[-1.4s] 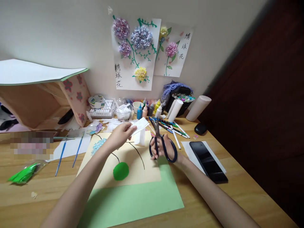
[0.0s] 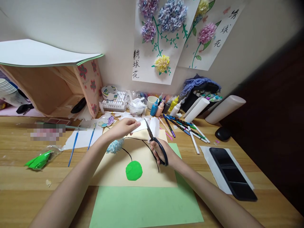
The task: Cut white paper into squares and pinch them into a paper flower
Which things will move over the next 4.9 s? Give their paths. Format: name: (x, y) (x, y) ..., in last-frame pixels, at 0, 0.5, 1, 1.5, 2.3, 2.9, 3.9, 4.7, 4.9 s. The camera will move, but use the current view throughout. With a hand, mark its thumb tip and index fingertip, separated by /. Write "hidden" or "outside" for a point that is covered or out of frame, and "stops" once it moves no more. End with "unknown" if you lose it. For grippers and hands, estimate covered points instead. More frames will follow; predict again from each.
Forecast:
black-handled scissors: (153, 140) (166, 127) (152, 141) (153, 141) (151, 142) (154, 141) (166, 129) (150, 143) (151, 142)
white paper strip: (142, 124) (150, 133) (139, 117) (143, 122) (142, 124) (143, 125) (149, 126) (143, 117) (141, 116)
left hand: (142, 124)/(132, 130) (150, 130)/(140, 137) (138, 116)/(132, 123) (141, 119)/(135, 126) (142, 121)/(135, 128) (143, 126)/(134, 129) (147, 124)/(140, 127) (143, 117)/(137, 120) (139, 113)/(134, 117)
right hand: (151, 141)/(150, 148) (157, 130)/(157, 132) (157, 138)/(147, 151) (152, 141)/(151, 150) (146, 144)/(149, 150) (159, 139)/(151, 152) (160, 128)/(155, 137) (155, 143)/(145, 154) (156, 143)/(145, 153)

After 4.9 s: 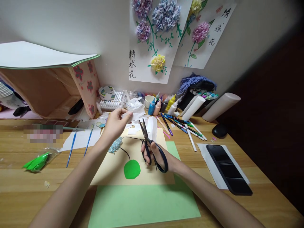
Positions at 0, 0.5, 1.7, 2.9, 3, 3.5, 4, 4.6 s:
white paper strip: (138, 115) (143, 120) (144, 120) (138, 115) (142, 117) (145, 122) (144, 123) (137, 118)
left hand: (135, 113)/(131, 116) (141, 120)/(136, 122) (144, 120)/(139, 125) (138, 114)/(134, 117) (141, 116)/(136, 119) (145, 119)/(140, 123) (149, 122)/(143, 127) (140, 116)/(137, 120)
right hand: (152, 142)/(142, 152) (151, 141)/(143, 151) (147, 143)/(146, 150) (149, 140)/(142, 151) (149, 142)/(141, 153) (147, 144)/(144, 153) (149, 144)/(143, 152) (146, 137)/(143, 151)

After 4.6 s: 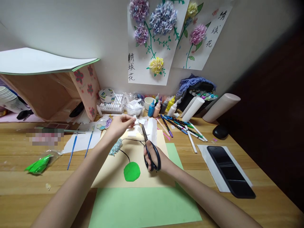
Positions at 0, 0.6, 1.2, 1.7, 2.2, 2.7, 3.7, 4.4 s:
black-handled scissors: (147, 142) (171, 122) (183, 118) (188, 115) (189, 120) (188, 119) (153, 140) (153, 139)
white paper strip: (152, 129) (152, 129) (159, 134) (170, 130) (185, 126) (181, 132) (142, 122) (144, 123)
left hand: (139, 117)/(136, 122) (151, 112)/(146, 114) (157, 123)/(151, 123) (160, 120)/(159, 122) (173, 118)/(169, 116) (167, 128)/(162, 134) (138, 119)/(131, 127) (140, 121)/(132, 128)
right hand: (145, 139)/(143, 153) (175, 113)/(165, 129) (191, 105)/(177, 123) (181, 110)/(179, 122) (171, 123)/(180, 121) (169, 123)/(174, 123) (156, 139)/(152, 151) (164, 139)/(151, 152)

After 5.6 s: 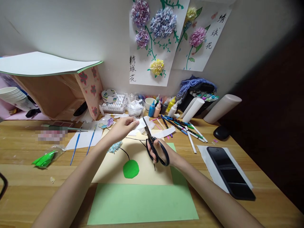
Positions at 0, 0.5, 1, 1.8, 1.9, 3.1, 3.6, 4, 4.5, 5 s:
black-handled scissors: (151, 139) (152, 137) (161, 127) (149, 141) (149, 141) (150, 139) (160, 128) (150, 137) (149, 139) (149, 140)
white paper strip: (143, 124) (140, 124) (148, 130) (141, 123) (141, 123) (140, 125) (148, 131) (135, 118) (141, 122) (142, 123)
left hand: (140, 122)/(132, 128) (140, 123)/(132, 129) (145, 128)/(137, 134) (139, 122)/(132, 129) (139, 122)/(132, 129) (139, 124)/(135, 130) (146, 130)/(140, 135) (133, 118)/(129, 122) (138, 122)/(134, 127) (138, 122)/(135, 128)
right hand: (157, 141)/(150, 150) (150, 136)/(150, 146) (156, 127)/(155, 136) (153, 136)/(148, 151) (152, 137)/(148, 151) (148, 138)/(148, 147) (152, 130)/(155, 133) (152, 133)/(147, 146) (154, 136)/(148, 149) (154, 137)/(147, 150)

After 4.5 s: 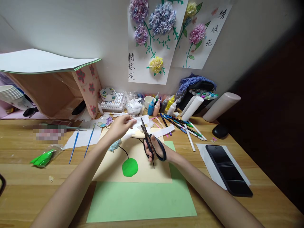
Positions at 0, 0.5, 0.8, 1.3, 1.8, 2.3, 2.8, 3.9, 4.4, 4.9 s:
black-handled scissors: (148, 137) (148, 138) (148, 138) (148, 138) (156, 129) (155, 129) (149, 139) (149, 137) (151, 136) (185, 115)
white paper strip: (140, 121) (141, 121) (140, 121) (139, 122) (145, 128) (140, 117) (143, 120) (140, 122) (132, 131) hidden
left hand: (137, 120)/(133, 126) (137, 120)/(134, 126) (137, 120)/(133, 126) (139, 123)/(136, 127) (145, 127)/(138, 132) (139, 118)/(134, 123) (141, 120)/(136, 124) (144, 123)/(137, 127) (130, 136)/(129, 134) (162, 128)/(160, 128)
right hand: (153, 134)/(147, 148) (152, 135)/(146, 148) (147, 138)/(146, 148) (150, 137)/(146, 147) (151, 128)/(149, 137) (159, 123)/(150, 136) (152, 135)/(146, 149) (148, 137)/(147, 147) (154, 125)/(147, 144) (196, 101)/(177, 120)

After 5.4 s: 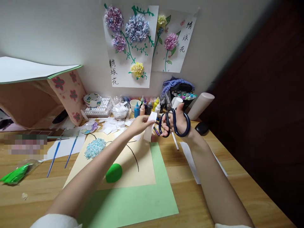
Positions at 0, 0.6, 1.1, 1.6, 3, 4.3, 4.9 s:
black-handled scissors: (171, 113) (136, 138) (134, 140) (135, 139) (137, 134) (132, 140) (133, 138)
white paper strip: (150, 125) (74, 133) (76, 135) (84, 135) (84, 136) (82, 132) (73, 135)
left hand: (155, 121)/(149, 126) (124, 126)/(117, 134) (124, 126)/(119, 134) (125, 128)/(120, 135) (126, 127)/(117, 134) (124, 127)/(113, 132) (122, 124)/(114, 131)
right hand: (181, 100)/(160, 119) (140, 138)/(140, 152) (135, 140)/(138, 152) (139, 138)/(137, 152) (132, 134)/(137, 143) (133, 141)/(135, 151) (134, 140)/(135, 149)

